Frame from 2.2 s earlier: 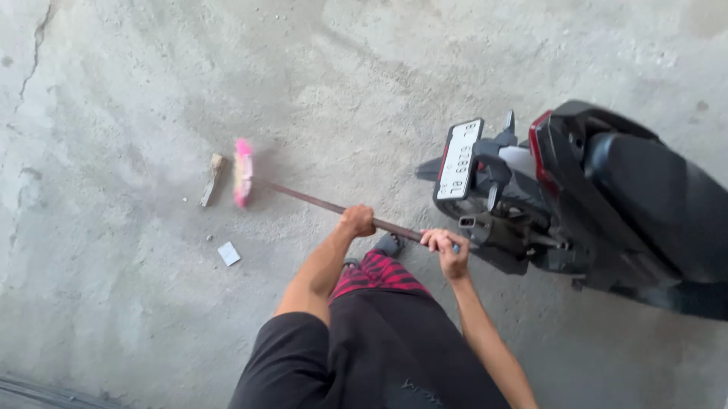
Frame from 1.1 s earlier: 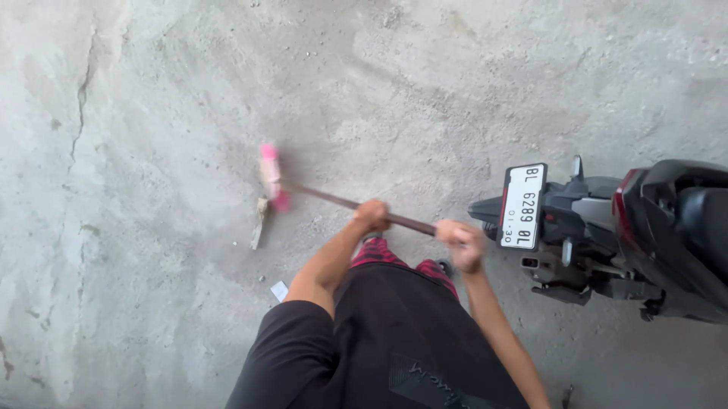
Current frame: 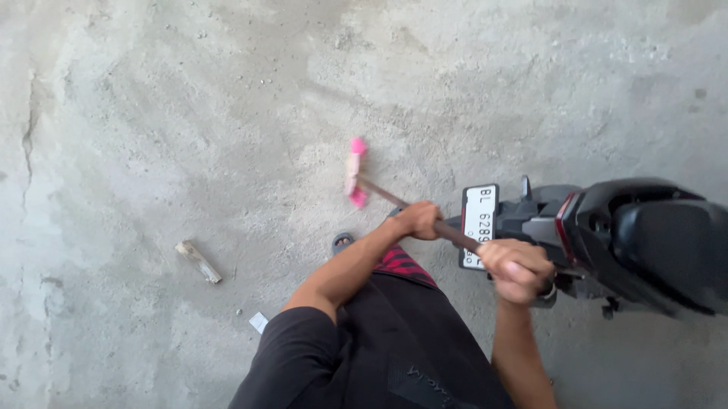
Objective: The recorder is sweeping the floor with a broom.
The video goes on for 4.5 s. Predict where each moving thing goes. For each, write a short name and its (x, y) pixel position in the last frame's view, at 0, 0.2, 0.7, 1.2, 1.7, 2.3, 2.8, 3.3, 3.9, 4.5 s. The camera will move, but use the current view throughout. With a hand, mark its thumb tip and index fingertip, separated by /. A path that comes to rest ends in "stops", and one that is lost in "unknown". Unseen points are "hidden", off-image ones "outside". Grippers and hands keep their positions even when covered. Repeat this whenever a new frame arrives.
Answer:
pink broom with brown handle: (392, 199) (367, 187) (333, 171) (488, 100) (307, 95) (412, 58) (324, 76) (346, 62) (346, 73) (333, 52)
left hand: (439, 229)/(436, 226) (410, 216)/(408, 211) (385, 192)/(383, 190) (526, 165)/(529, 160) (361, 140)/(357, 140) (470, 130)/(473, 129) (378, 127)/(375, 128) (417, 117)/(416, 118) (400, 122)/(397, 122) (404, 105)/(409, 105)
right hand: (511, 270)/(512, 274) (482, 242)/(480, 246) (490, 189)/(479, 202) (607, 176)/(607, 178) (431, 108)/(423, 124) (584, 109)/(573, 125) (448, 99)/(446, 117) (544, 93)/(533, 117) (487, 86)/(477, 106) (515, 53)/(507, 84)

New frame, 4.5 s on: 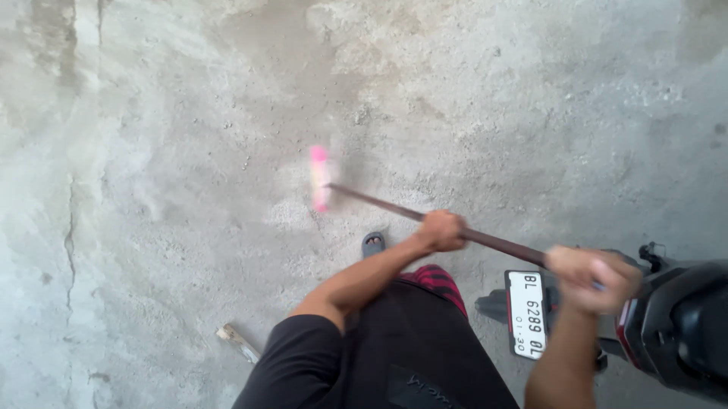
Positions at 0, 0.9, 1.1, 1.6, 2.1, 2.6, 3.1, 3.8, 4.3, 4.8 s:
pink broom with brown handle: (392, 208) (325, 217) (353, 209) (494, 178) (320, 181) (467, 119) (420, 112) (296, 119) (377, 95) (254, 136)
left hand: (459, 236)/(462, 233) (389, 236)/(385, 234) (416, 226)/(416, 228) (539, 225)/(530, 224) (373, 204)/(369, 203) (526, 160)/(527, 157) (472, 157)/(469, 158) (377, 147)/(371, 147) (438, 149)/(437, 148) (328, 164)/(324, 163)
right hand: (600, 262)/(593, 285) (462, 247)/(458, 260) (525, 245)/(521, 262) (593, 286)/(596, 294) (446, 193)/(443, 211) (702, 136)/(700, 155) (566, 128)/(567, 148) (485, 101)/(487, 123) (480, 131)/(481, 141) (391, 139)/(393, 154)

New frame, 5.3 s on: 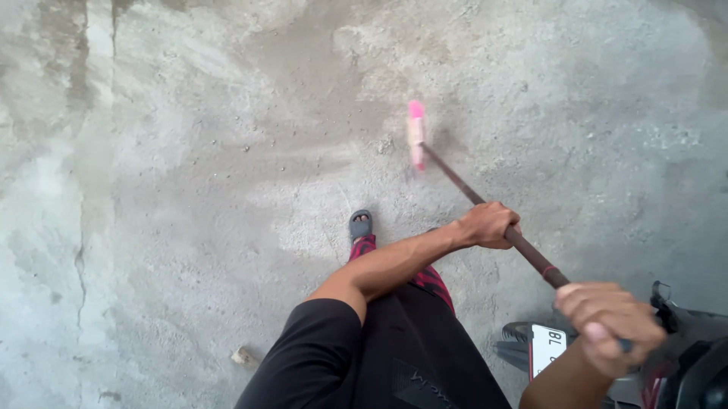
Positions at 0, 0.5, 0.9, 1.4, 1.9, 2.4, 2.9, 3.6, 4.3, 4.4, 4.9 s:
pink broom with brown handle: (462, 185) (336, 187) (356, 184) (442, 196) (317, 200) (467, 195) (329, 195) (482, 180) (378, 129) (370, 124) (550, 93)
left hand: (509, 237)/(508, 233) (391, 218)/(385, 214) (421, 216)/(416, 215) (486, 244)/(482, 241) (385, 228)/(379, 224) (507, 244)/(502, 243) (384, 220)/(378, 220) (520, 241)/(517, 238) (418, 166)/(412, 162) (414, 160)/(408, 158) (589, 155)/(587, 153)
right hand: (595, 328)/(596, 332) (467, 242)/(469, 255) (548, 256)/(543, 270) (560, 323)/(562, 330) (481, 253)/(484, 265) (559, 340)/(571, 344) (461, 233)/(458, 242) (622, 331)/(626, 329) (509, 155)/(506, 170) (510, 147)/(509, 164) outside

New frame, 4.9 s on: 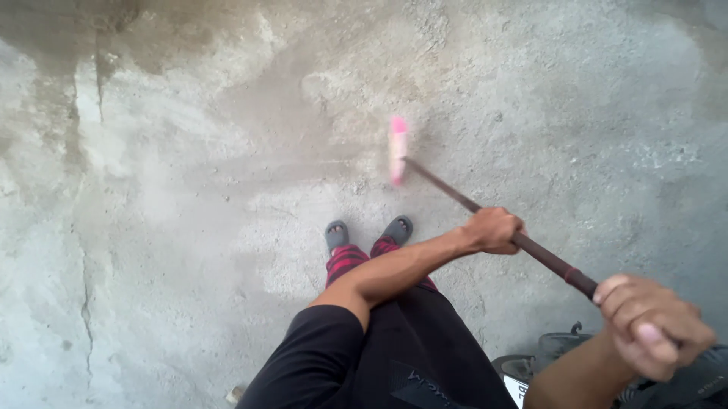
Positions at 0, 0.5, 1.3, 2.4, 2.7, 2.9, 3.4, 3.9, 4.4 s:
pink broom with brown handle: (455, 194) (370, 186) (366, 192) (382, 231) (354, 302) (334, 339) (318, 368) (345, 396) outside
left hand: (514, 240)/(513, 236) (425, 216)/(421, 215) (438, 225)/(440, 220) (442, 240)/(440, 240) (427, 294)/(423, 294) (403, 317)/(401, 317) (372, 335)/(370, 332) (388, 361)/(380, 363) (406, 385)/(399, 385)
right hand: (642, 330)/(642, 329) (505, 233)/(497, 240) (529, 281)/(531, 281) (483, 345)/(488, 346) outside outside outside outside outside

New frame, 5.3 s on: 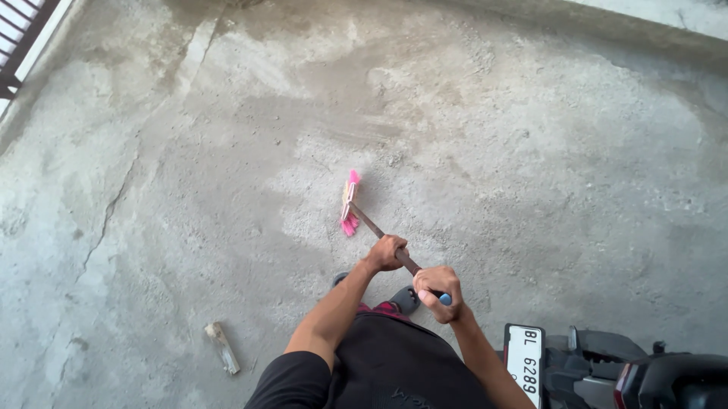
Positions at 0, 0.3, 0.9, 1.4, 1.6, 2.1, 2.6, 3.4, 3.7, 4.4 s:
pink broom with brown handle: (373, 227) (370, 226) (412, 222) (488, 182) (449, 153) (326, 110) (427, 103) (332, 113) (352, 106) (434, 118)
left hand: (405, 253)/(398, 253) (405, 252)/(397, 252) (449, 255)/(444, 255) (496, 236)/(490, 231) (468, 213)/(465, 210) (367, 160)/(366, 158) (467, 166)/(466, 166) (367, 165)/(367, 167) (390, 159)/(387, 161) (463, 180)/(464, 178)
right hand: (422, 294)/(431, 298) (421, 291)/(430, 295) (496, 302)/(509, 305) (481, 235)/(493, 241) (484, 190)/(491, 198) (414, 141)/(412, 150) (518, 122)/(519, 132) (420, 150)/(415, 159) (459, 140)/(455, 152) (500, 134)/(500, 148)

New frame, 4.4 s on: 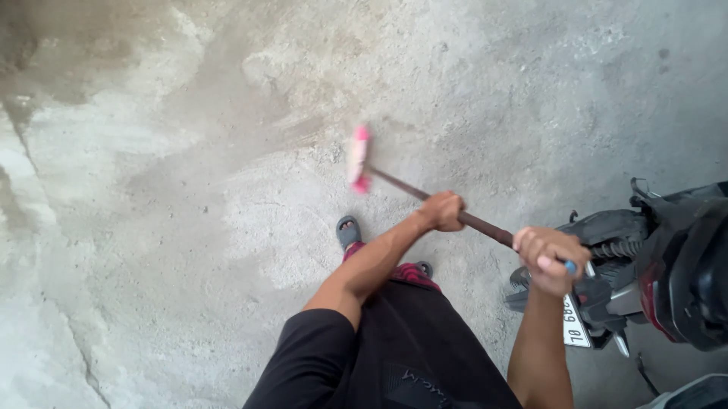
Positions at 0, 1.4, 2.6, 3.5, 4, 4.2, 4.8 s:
pink broom with brown handle: (409, 189) (444, 140) (446, 89) (370, 91) (337, 109) (279, 132) (402, 77)
left hand: (461, 216)/(460, 211) (485, 170)/(480, 171) (489, 119)/(486, 117) (442, 125)/(436, 124) (401, 140)/(396, 138) (346, 154)/(343, 155) (463, 129)/(461, 127)
right hand: (539, 260)/(542, 268) (614, 173)/(610, 182) (599, 83)/(608, 93) (573, 100)/(572, 115) (477, 113)/(483, 125) (417, 127)/(421, 139) (528, 144)/(539, 148)

